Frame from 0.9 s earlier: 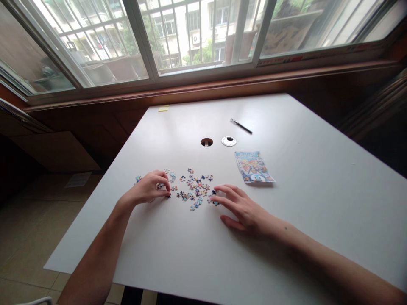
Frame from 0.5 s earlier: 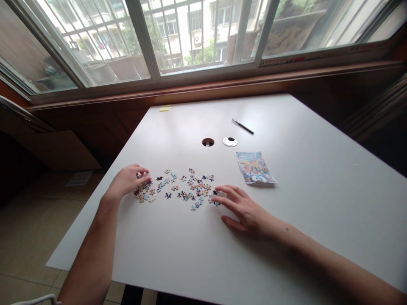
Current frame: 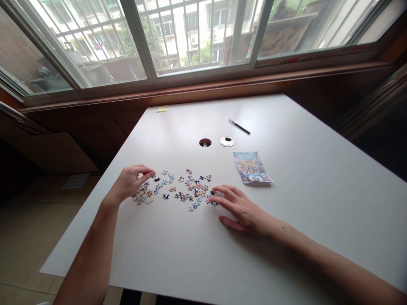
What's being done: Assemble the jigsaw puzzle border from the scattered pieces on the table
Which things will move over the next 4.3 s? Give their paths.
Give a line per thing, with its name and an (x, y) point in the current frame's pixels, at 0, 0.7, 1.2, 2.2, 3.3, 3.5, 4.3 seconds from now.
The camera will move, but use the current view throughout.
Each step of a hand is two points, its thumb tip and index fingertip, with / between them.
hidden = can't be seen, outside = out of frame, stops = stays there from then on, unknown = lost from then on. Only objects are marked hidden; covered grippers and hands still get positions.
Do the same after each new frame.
left hand: (154, 174)/(155, 175) (144, 178)/(143, 179) (144, 182)/(140, 182) (144, 169)/(147, 169) (150, 172)/(150, 165) (149, 171)/(147, 168) (151, 178)/(148, 181)

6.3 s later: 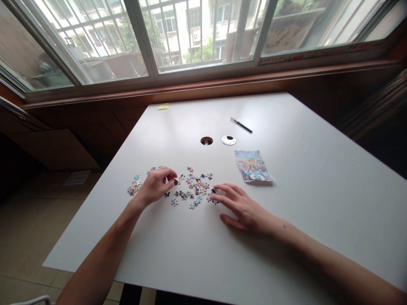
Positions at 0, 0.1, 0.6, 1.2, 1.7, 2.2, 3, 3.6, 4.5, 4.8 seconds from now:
red patterned puzzle piece: hidden hidden hidden hidden hidden hidden hidden hidden (150, 201) (185, 217)
left hand: (172, 180)/(176, 181) (170, 181)/(174, 181) (169, 186)/(174, 189) (181, 184)/(182, 187) (150, 180)/(148, 182) (150, 190)/(150, 189) (162, 198)/(161, 201) (150, 199)/(147, 204) (150, 201)/(152, 200) (186, 220)/(189, 224)

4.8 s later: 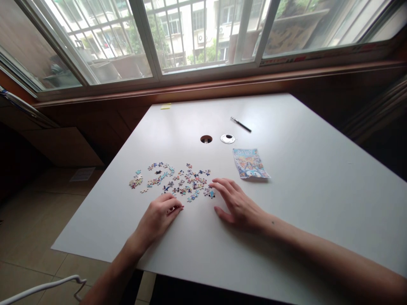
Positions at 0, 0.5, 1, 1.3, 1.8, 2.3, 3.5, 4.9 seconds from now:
left hand: (182, 209)/(185, 213) (154, 185)/(155, 183) (152, 186)/(152, 184) (151, 185)/(152, 183) (157, 182)/(156, 184) (187, 197)/(189, 200) (189, 209)/(180, 184) (148, 175)/(149, 176)

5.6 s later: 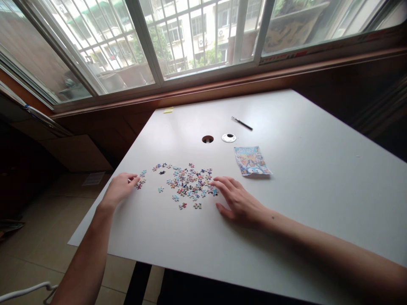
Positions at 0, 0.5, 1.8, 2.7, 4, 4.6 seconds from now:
left hand: (139, 178)/(139, 178) (141, 181)/(137, 183) (152, 181)/(153, 178) (165, 190)/(167, 184) (156, 170)/(159, 168) (178, 167)/(178, 168)

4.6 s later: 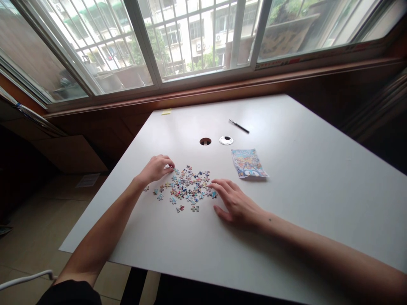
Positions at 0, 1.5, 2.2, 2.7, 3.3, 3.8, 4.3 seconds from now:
green and tan puzzle piece: (195, 208) (195, 208) (195, 208) (195, 208) (195, 208) (195, 208) (203, 212)
heap of colorful puzzle pieces: (189, 186) (189, 186) (189, 185) (179, 182) (176, 180) stops
left hand: (176, 169)/(176, 170) (151, 181)/(149, 179) (192, 202)/(193, 173) (192, 209)/(198, 180) (186, 198)/(190, 193) (177, 200)/(182, 199) (187, 203)/(193, 203)
right hand: (218, 205)/(208, 187) (217, 205)/(210, 194) (216, 205)/(206, 193) (216, 202)/(211, 188) (220, 198)/(214, 188) (220, 197)/(214, 189) (216, 219)/(200, 208)

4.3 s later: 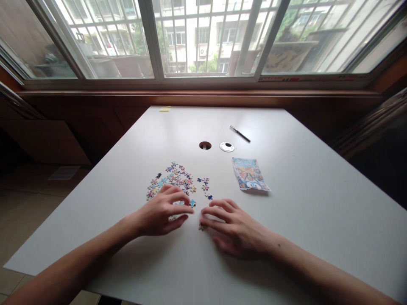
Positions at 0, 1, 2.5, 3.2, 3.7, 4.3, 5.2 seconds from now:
red patterned puzzle piece: hidden (168, 223) (210, 244) (228, 219) (230, 217) (230, 217) hidden
green and tan puzzle piece: (202, 227) (230, 198) (234, 200) hidden hidden hidden hidden
purple patterned puzzle piece: (200, 180) (200, 180) (200, 180) (200, 180) (200, 180) (232, 196) hidden
left hand: (186, 216)/(192, 217) (171, 215)/(176, 216) (208, 250)/(212, 257) (185, 201)/(188, 203) (165, 183)/(169, 183) (158, 203)/(160, 206) (178, 202)/(181, 198)
right hand: (218, 238)/(200, 224) (234, 193)/(239, 197) (210, 258)/(212, 249) (235, 216)/(232, 221) (206, 181)/(206, 178) (233, 194)/(232, 193) (197, 204)/(194, 200)

